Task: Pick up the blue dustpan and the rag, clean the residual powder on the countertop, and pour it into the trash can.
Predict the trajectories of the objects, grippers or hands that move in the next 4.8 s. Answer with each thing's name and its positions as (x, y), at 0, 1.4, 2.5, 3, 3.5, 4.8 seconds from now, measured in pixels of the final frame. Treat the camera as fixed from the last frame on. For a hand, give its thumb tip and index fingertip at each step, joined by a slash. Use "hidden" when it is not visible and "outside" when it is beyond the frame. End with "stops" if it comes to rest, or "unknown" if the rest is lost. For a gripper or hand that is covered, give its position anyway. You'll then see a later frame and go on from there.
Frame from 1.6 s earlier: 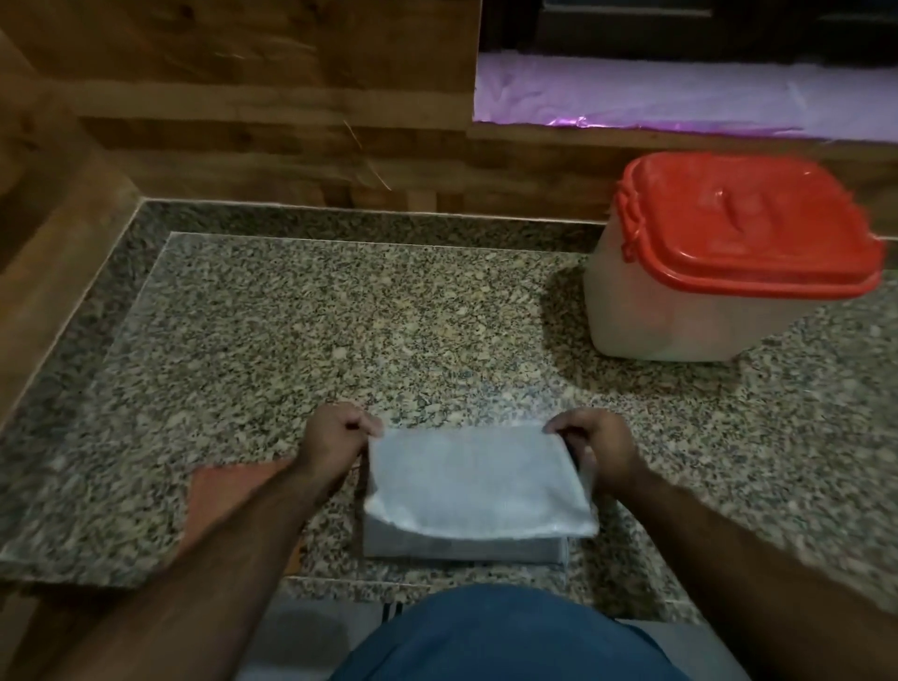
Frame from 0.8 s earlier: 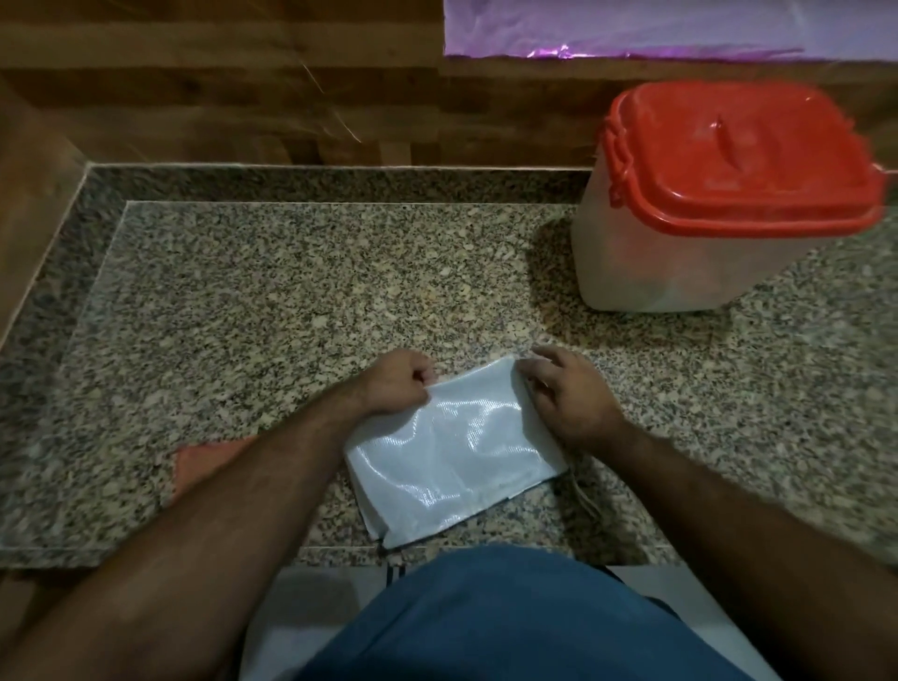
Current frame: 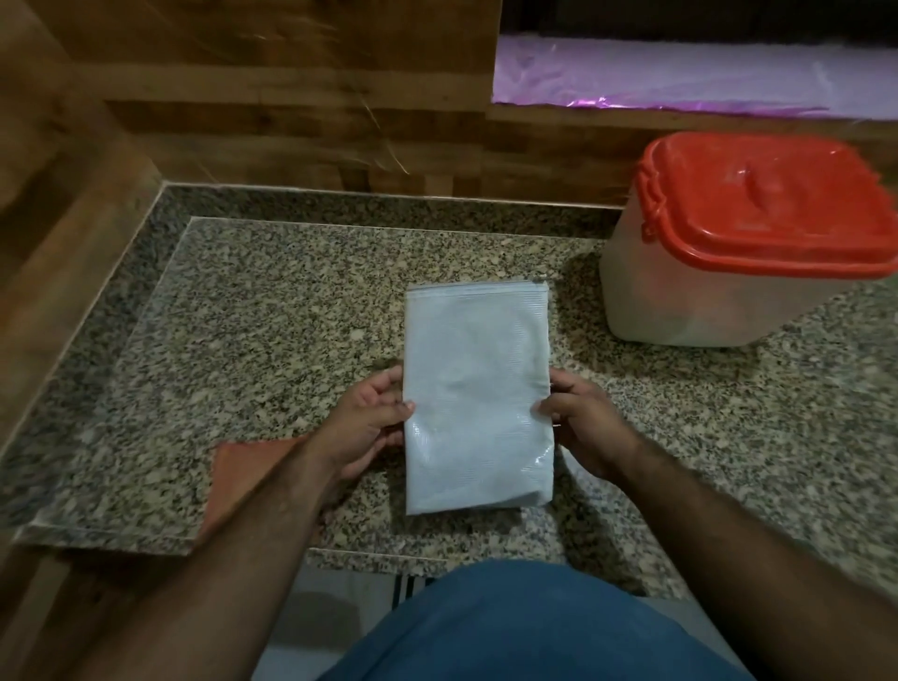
folded white plastic bag: (477, 397) outside outside outside outside hidden
blue dustpan: hidden outside outside (304, 649) outside (540, 516)
left hand: (415, 410)/(419, 376) outside outside unknown
right hand: (538, 415)/(515, 373) outside outside (364, 657)/(377, 651) outside/(357, 674) (543, 525)/(559, 558)

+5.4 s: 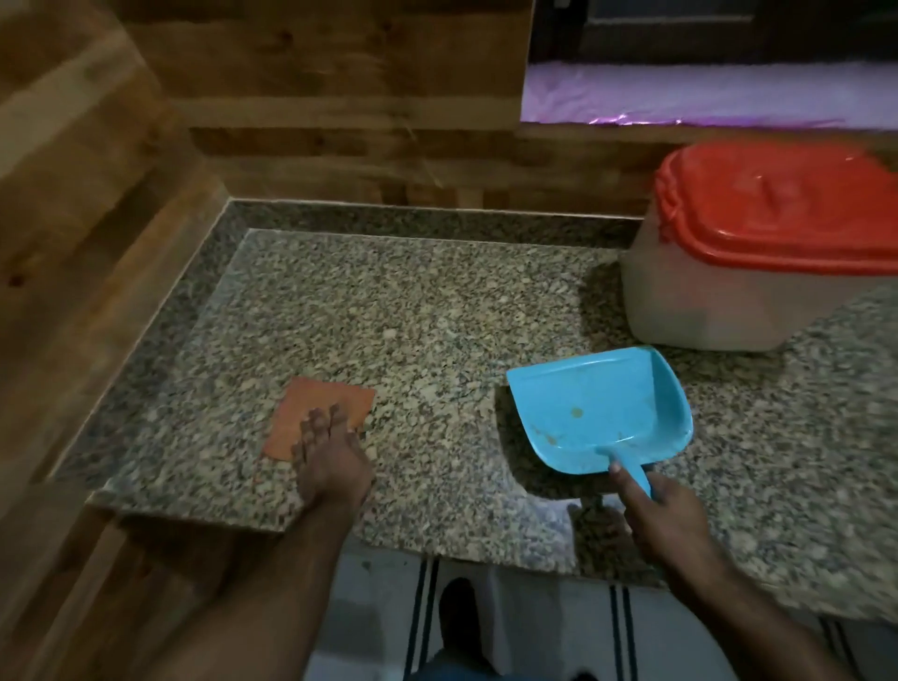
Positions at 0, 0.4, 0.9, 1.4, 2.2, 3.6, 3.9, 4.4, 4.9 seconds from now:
orange rag: (319, 416) (463, 290) (610, 476) (420, 489) (672, 551) (732, 573) (597, 478) (796, 508) outside
blue dustpan: (599, 410) (676, 458) (762, 587) outside outside (706, 660) (741, 663) outside outside
left hand: (349, 435)/(338, 408) (480, 318)/(484, 296) (628, 514)/(643, 500) (402, 478)/(404, 465) (661, 541)/(673, 550) (717, 534)/(724, 546) (595, 499)/(592, 492) (752, 477)/(749, 474) outside
right hand: (616, 463)/(625, 513) (676, 521)/(674, 561) (770, 660)/outside outside outside outside outside outside outside

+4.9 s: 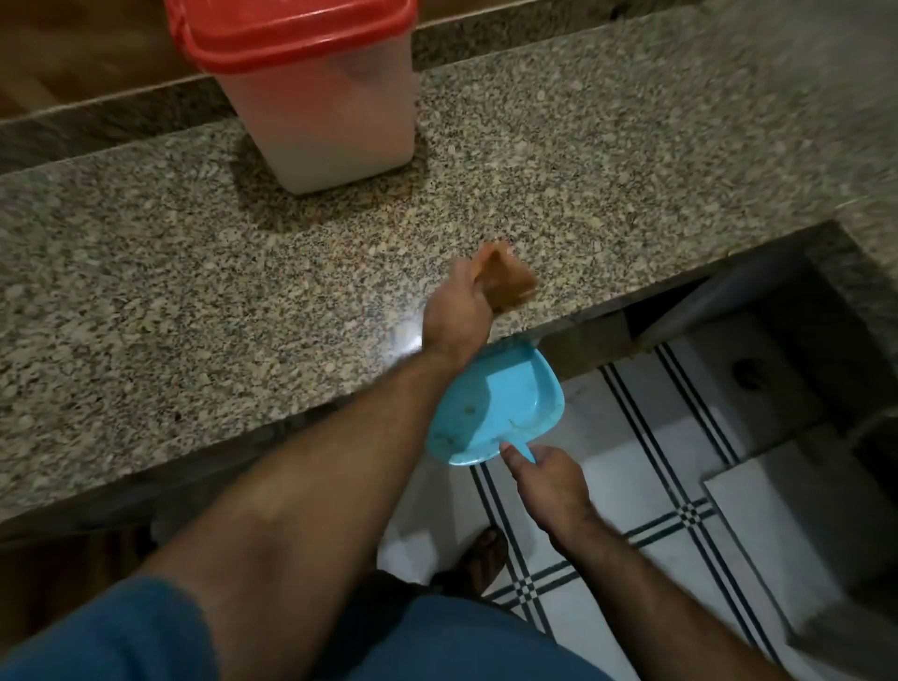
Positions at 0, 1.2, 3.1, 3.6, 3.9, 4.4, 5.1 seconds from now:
orange rag: (501, 278) (467, 293) hidden outside outside outside outside
blue dustpan: (498, 402) (467, 409) outside outside outside outside outside
left hand: (475, 279)/(477, 269) (432, 286)/(454, 282) unknown
right hand: (507, 439)/(516, 475) (486, 435)/(501, 465) outside outside outside outside outside/(283, 673)

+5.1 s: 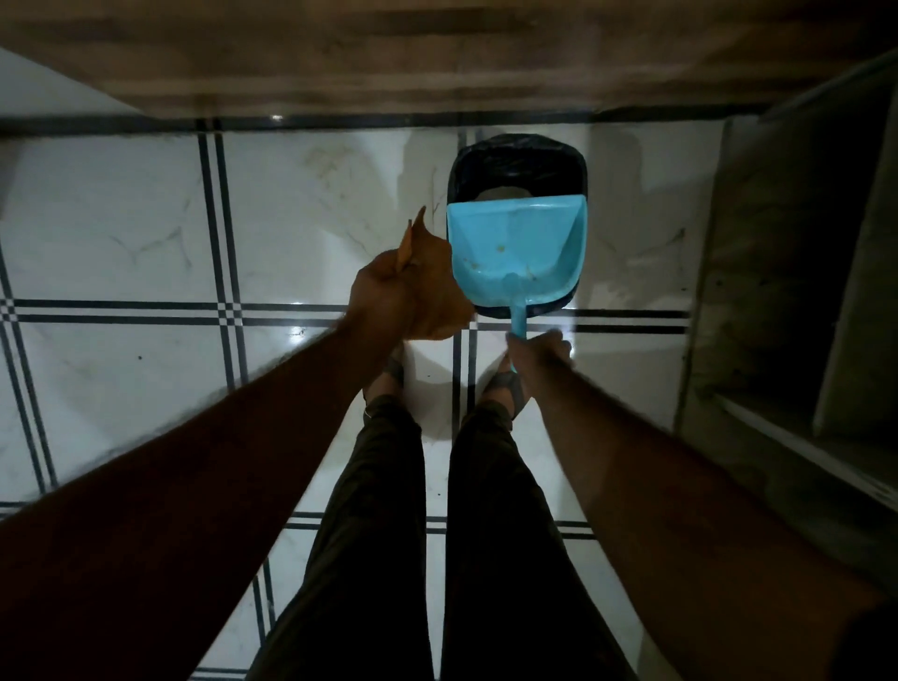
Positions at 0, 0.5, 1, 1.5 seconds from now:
orange rag: (434, 284) (727, 326) hidden hidden
blue dustpan: (518, 251) (514, 270) stops
left hand: (425, 262)/(430, 263) (709, 320)/(713, 225) unknown
right hand: (504, 330)/(538, 340) (818, 337)/(736, 278) unknown

